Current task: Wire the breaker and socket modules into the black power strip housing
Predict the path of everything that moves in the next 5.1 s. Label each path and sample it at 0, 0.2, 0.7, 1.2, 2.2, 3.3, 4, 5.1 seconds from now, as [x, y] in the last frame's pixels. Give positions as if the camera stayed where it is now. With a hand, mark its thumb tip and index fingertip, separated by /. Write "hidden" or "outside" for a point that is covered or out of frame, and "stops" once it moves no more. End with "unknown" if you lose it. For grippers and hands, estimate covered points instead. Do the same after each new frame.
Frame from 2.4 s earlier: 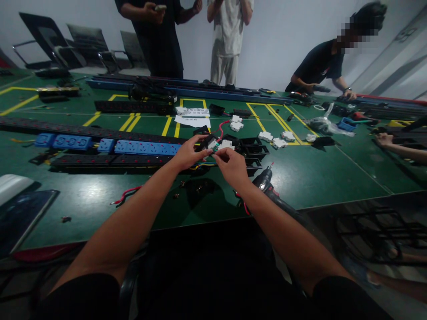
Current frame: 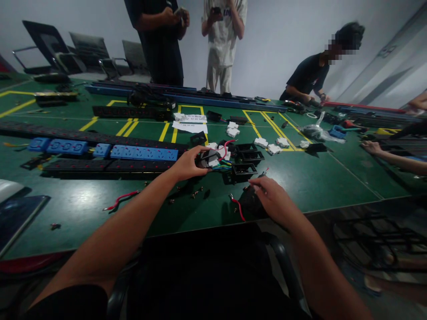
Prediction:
black cordless drill: [252, 201] [255, 198] [261, 204] [237, 235] [228, 229] [224, 223] [224, 224] [251, 233]
left hand: [210, 171]/[213, 151] [210, 171]/[214, 152] [212, 172]/[219, 158] [211, 172]/[217, 162] [212, 172]/[217, 162] stops
right hand: [257, 188]/[250, 182] [264, 207]/[262, 187] [272, 216]/[272, 194] [249, 246]/[239, 213] [240, 243]/[231, 209] [237, 240]/[230, 200] [237, 240]/[229, 202] [258, 243]/[254, 214]

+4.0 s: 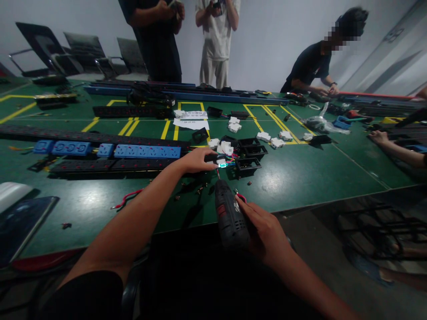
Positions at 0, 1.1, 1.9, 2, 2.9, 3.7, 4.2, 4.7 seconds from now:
black cordless drill: [231, 218] [258, 226] [258, 208] [254, 207] [254, 195] stops
white breaker module in black holder: [218, 160] [217, 162] [216, 173] [217, 174] [214, 176] stops
black plastic terminal box: [248, 167] [248, 167] [248, 167] [248, 167] [248, 167] [248, 167] [244, 154] [242, 154]
gray socket module strip: [112, 166] [112, 166] [117, 166] [116, 166] [116, 166] [121, 160] stops
left hand: [217, 167]/[219, 156] [215, 172]/[219, 154] [223, 180]/[222, 168] [223, 181]/[221, 169] [223, 178]/[220, 171] [227, 163]/[220, 167] [227, 164]/[226, 161] [225, 156]/[223, 155]
right hand: [244, 233]/[234, 196] [266, 235]/[261, 207] [276, 215]/[262, 193] [272, 214]/[258, 192] [274, 198]/[256, 181] [264, 167]/[256, 155] [252, 155]/[242, 145] [254, 155]/[242, 143]

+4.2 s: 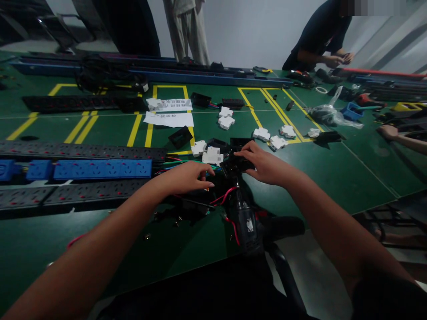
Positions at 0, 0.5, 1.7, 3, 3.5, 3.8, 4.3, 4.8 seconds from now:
black plastic terminal box: [237, 164] [234, 164] [234, 163] [231, 166] [231, 165] [231, 166] stops
left hand: [213, 184]/[213, 176] [212, 170]/[210, 167] [215, 172]/[210, 173] [215, 177]/[210, 181] [216, 174]/[210, 177] [216, 175]/[210, 179] [216, 173]/[210, 176] [215, 174]/[206, 175]

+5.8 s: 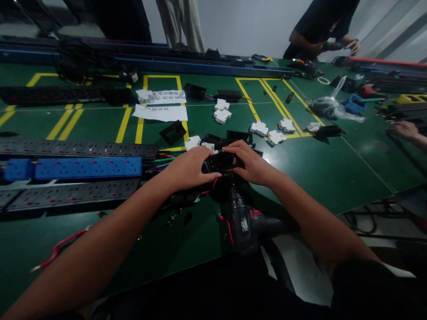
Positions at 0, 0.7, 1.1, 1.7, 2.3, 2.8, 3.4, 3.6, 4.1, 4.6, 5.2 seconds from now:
black cordless drill: [245, 224] [245, 224] [245, 224] [245, 224] [245, 224] [245, 224] [245, 224] [240, 219] [245, 218] [328, 246] [311, 239]
black plastic terminal box: [220, 163] [216, 152] [216, 154] [219, 159] [219, 169] stops
small metal screw: hidden hidden hidden hidden [230, 233] [227, 221] [235, 237] [217, 216] [210, 215] [208, 222] [199, 221]
left hand: [218, 175]/[214, 159] [213, 165]/[206, 154] [215, 166]/[206, 158] [217, 172]/[208, 162] [219, 181]/[208, 173] [220, 209]/[226, 197] [229, 242]/[232, 241] [216, 220]/[214, 218] [213, 220]/[208, 212] [199, 224]/[199, 212] [196, 221]/[197, 212]
right hand: [233, 168]/[223, 150] [231, 180]/[229, 178] [233, 178]/[229, 178] [243, 174]/[243, 172] [240, 236]/[233, 234] [228, 230]/[227, 221] [245, 244]/[234, 239] [263, 235]/[246, 210] [269, 238]/[254, 209] [321, 292]/[298, 265] [308, 288]/[276, 257]

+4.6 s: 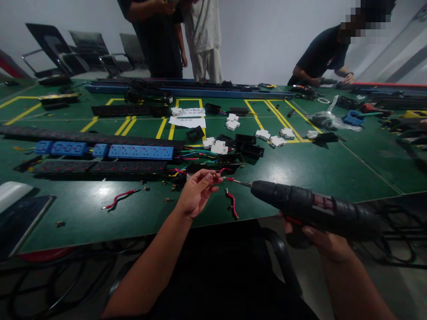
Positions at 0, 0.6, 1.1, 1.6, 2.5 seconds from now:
black cordless drill: [314, 210] [299, 204] [297, 205] [314, 189] [275, 143]
small metal screw: [220, 177] [214, 177] [216, 177] [227, 161] hidden
left hand: [214, 174]/[213, 172] [212, 173]/[212, 173] [215, 175]/[216, 174] [214, 155]/[215, 153] [222, 165]/[220, 158]
right hand: [300, 226]/[284, 214] [288, 218]/[268, 209] [283, 218]/[274, 211] [303, 195]/[286, 189] [262, 144]/[258, 138]

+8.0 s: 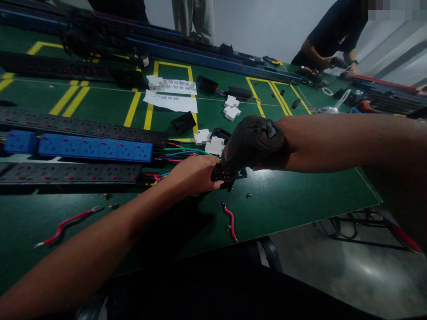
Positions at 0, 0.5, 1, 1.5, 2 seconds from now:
black cordless drill: hidden hidden [320, 158] [282, 225] [259, 219]
left hand: [222, 182]/[220, 168] [222, 182]/[220, 166] [221, 182]/[218, 165] [223, 184]/[221, 165] [221, 191]/[217, 184]

